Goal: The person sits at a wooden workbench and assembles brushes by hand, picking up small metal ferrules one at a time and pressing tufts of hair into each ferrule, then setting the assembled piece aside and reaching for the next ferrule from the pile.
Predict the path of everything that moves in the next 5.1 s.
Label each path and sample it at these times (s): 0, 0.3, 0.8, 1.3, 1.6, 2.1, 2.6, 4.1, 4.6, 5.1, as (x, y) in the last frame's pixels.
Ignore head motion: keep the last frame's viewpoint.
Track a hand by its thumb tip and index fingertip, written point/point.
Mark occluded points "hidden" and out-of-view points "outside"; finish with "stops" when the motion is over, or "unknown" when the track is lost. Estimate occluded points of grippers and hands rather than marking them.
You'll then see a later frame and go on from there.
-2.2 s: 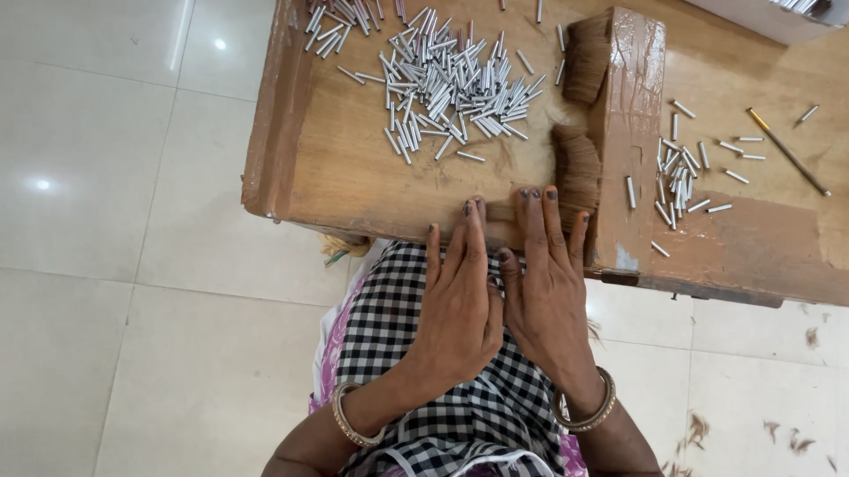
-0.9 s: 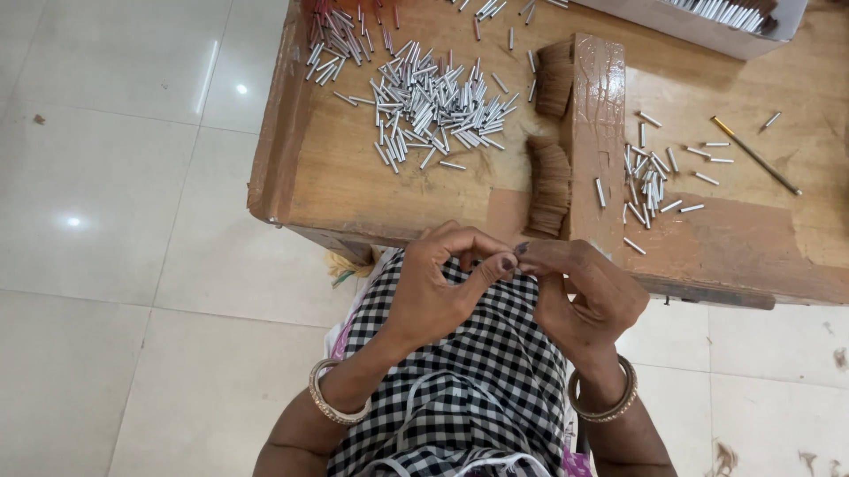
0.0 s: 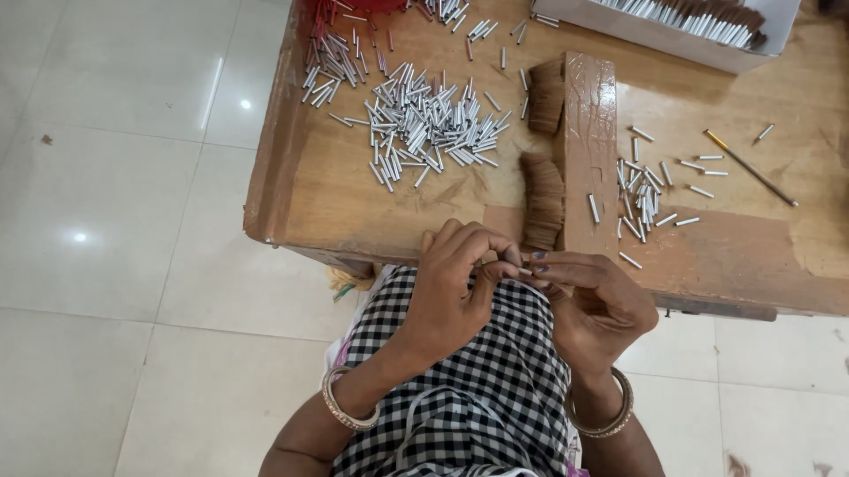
small silver metal ferrule: (524, 270) (527, 272) (524, 271) (520, 269) (528, 278) (601, 230) hidden (586, 183) stops
small silver metal ferrule: (422, 176) (422, 176) (422, 176) (422, 176) (422, 176) (422, 176) (422, 176) (384, 186) (524, 276) (520, 264)
small tuft of brown hair: (529, 261) (536, 278) hidden hidden hidden hidden hidden hidden hidden hidden
small tuft of brown hair: hidden hidden hidden hidden hidden hidden (547, 237) (528, 264) (529, 267) (533, 270)
left hand: (503, 267)/(509, 261) (504, 262)/(505, 261) (503, 254)/(498, 251) (500, 260)/(499, 259) (510, 266)/(509, 271) (533, 278)/(526, 226) (537, 252)/(540, 227) (429, 193)/(422, 180) (508, 270)/(509, 268) (498, 255)/(501, 251)
right hand: (546, 273)/(548, 266) (556, 266)/(549, 267) (543, 271)/(531, 256) (549, 266)/(542, 258) (555, 278)/(546, 270) (599, 263)/(601, 254) (551, 246)/(557, 238) (553, 262)/(544, 258) (552, 275)/(549, 269) (549, 271)/(540, 251)

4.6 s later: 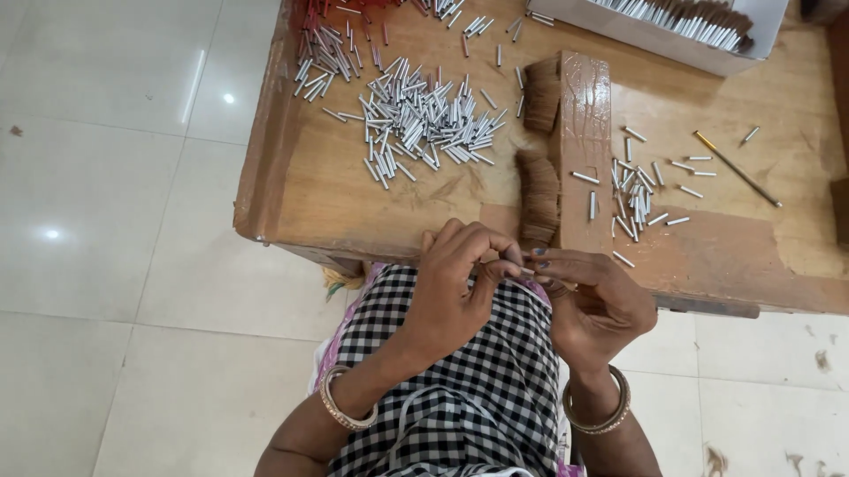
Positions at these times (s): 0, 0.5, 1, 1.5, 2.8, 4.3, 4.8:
small silver metal ferrule: (406, 171) (406, 171) (406, 171) (406, 171) (406, 171) (528, 270) (529, 269)
small tuft of brown hair: hidden hidden hidden hidden (555, 261) (532, 262) (540, 274)
left hand: (510, 264)/(511, 262) (499, 249)/(503, 245) (493, 249)/(498, 251) (510, 269)/(513, 276) (541, 254)/(549, 235) (512, 264)/(511, 258) (524, 259)/(511, 252)
right hand: (553, 269)/(550, 264) (550, 266)/(543, 245) (542, 264)/(540, 241) (555, 281)/(548, 277) (569, 271)/(579, 265) (547, 267)/(551, 265) (562, 267)/(553, 261)

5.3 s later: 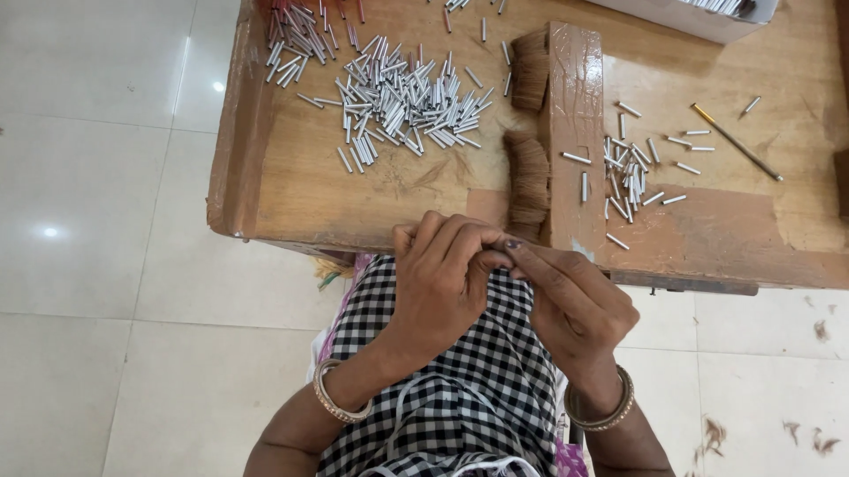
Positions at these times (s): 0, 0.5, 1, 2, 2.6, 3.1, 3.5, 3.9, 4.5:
small silver metal ferrule: (516, 265) (518, 274) (540, 251) (582, 207) stops
small silver metal ferrule: (344, 159) (344, 159) (344, 159) (344, 159) (344, 159) (356, 177) (512, 268) (504, 259) (500, 252)
small tuft of brown hair: hidden hidden (524, 221) (553, 248) (524, 265) (498, 256) (515, 259) (514, 263) hidden
left hand: (497, 245)/(492, 236) (502, 264)/(503, 263) (505, 263)/(493, 208) (534, 252)/(533, 239) (520, 270)/(514, 261) (347, 178)/(350, 168) (491, 262)/(490, 251) (495, 251)/(484, 240) (473, 251)/(476, 236)
right hand: (533, 257)/(522, 238) (549, 268)/(537, 267) (531, 231)/(533, 220) (548, 252)/(570, 238) (543, 263)/(533, 255) (528, 252)/(509, 251) (528, 259)/(532, 258) (543, 254)/(529, 249) (520, 259)/(502, 245)

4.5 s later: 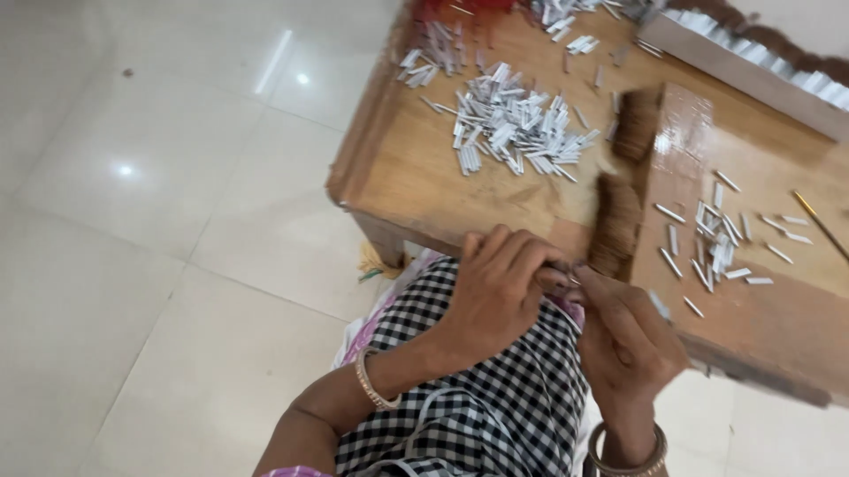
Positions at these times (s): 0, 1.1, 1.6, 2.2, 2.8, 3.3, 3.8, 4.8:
small silver metal ferrule: (572, 280) (579, 303) (579, 313) (645, 267) stops
small tuft of brown hair: hidden hidden hidden (583, 251) (597, 283) (611, 290) (586, 287) (598, 288)
left hand: (543, 273)/(551, 259) (554, 299)/(570, 294) (548, 300)/(564, 303) (565, 282)/(573, 227) (583, 266)/(592, 245) (598, 290)/(597, 282) (574, 292)/(572, 283) (568, 286)/(581, 277)
right hand: (591, 291)/(580, 272) (605, 307)/(603, 300) (609, 312)/(600, 314) (589, 260)/(599, 257) (618, 291)/(622, 287) (629, 292)/(626, 284) (612, 290)/(608, 286) (614, 297)/(619, 295)

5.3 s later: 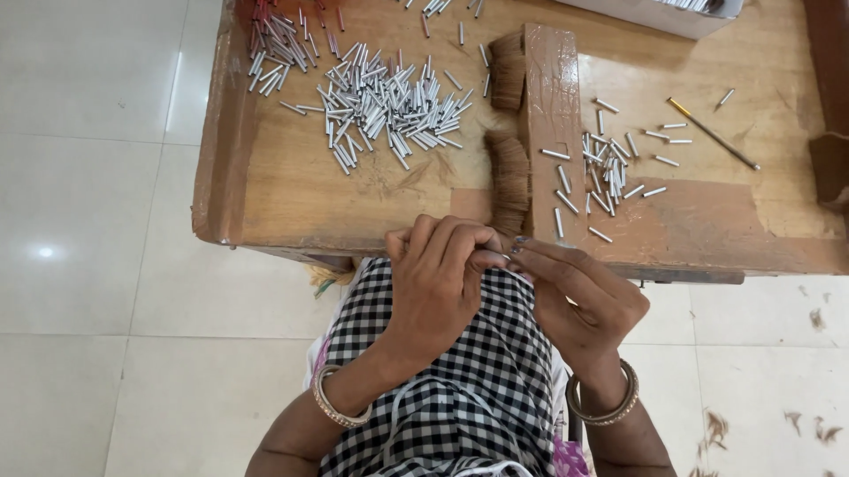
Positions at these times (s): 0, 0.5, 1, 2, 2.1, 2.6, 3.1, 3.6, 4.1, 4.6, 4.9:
small silver metal ferrule: (507, 257) (501, 253) (495, 249) (591, 210) (598, 207) stops
small silver metal ferrule: hidden hidden hidden hidden hidden hidden hidden hidden hidden (500, 249) (516, 265)
small tuft of brown hair: hidden hidden hidden hidden hidden (523, 216) (540, 246) (525, 256) (515, 252) (510, 252) (520, 257)
left hand: (495, 250)/(488, 240) (489, 249)/(481, 241) (470, 254)/(479, 245) (502, 254)/(488, 193) (507, 262)/(490, 197) (511, 228)/(513, 203) (531, 245)/(525, 235) (513, 262)/(514, 254) (384, 173)/(388, 161) (480, 242)/(478, 238) (494, 259)/(496, 255)
right hand: (534, 255)/(525, 245) (518, 257)/(510, 237) (513, 263)/(527, 249) (569, 226)/(579, 217) (549, 225)/(555, 217) (528, 224)/(532, 213) (548, 252)/(564, 241) (558, 246)/(545, 244) (545, 257)/(526, 248) (527, 259)/(527, 255) (541, 260)/(539, 258)

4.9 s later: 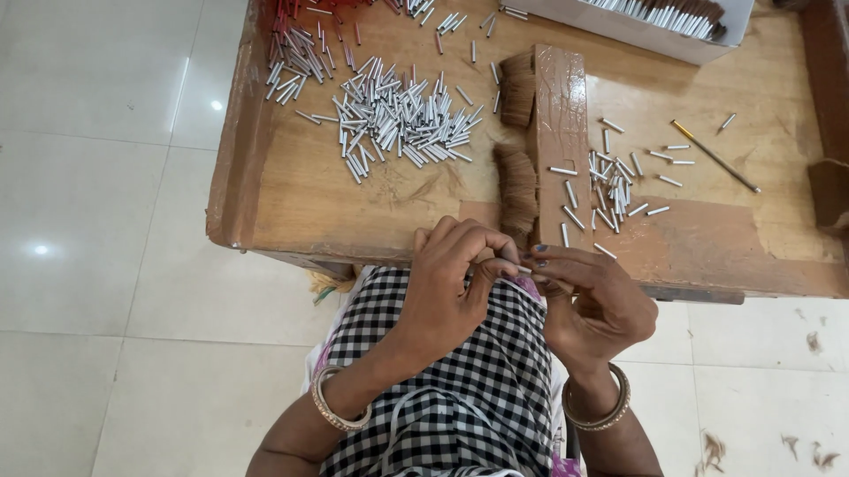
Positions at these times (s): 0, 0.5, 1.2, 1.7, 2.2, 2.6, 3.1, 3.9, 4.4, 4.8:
small silver metal ferrule: (524, 269) (512, 255) (507, 260) (504, 263) (514, 283) (583, 194) stops
small tuft of brown hair: hidden hidden hidden hidden hidden hidden (522, 225) (547, 263) (516, 262) (518, 260)
left hand: (505, 263)/(507, 258) (492, 247)/(492, 242) (487, 256)/(493, 243) (487, 257)/(490, 257) (496, 273)/(502, 276) (509, 276)/(488, 211) (512, 236)/(513, 214) (535, 263)/(531, 255) (511, 272)/(506, 264) (421, 171)/(420, 157)
right hand: (549, 265)/(549, 263) (538, 261)/(531, 244) (524, 253)/(517, 244) (531, 255)/(522, 250) (540, 275)/(530, 275) (536, 237)/(540, 225) (526, 233)/(531, 224) (544, 269)/(567, 243) (549, 258)/(536, 252) (548, 256)/(534, 250)

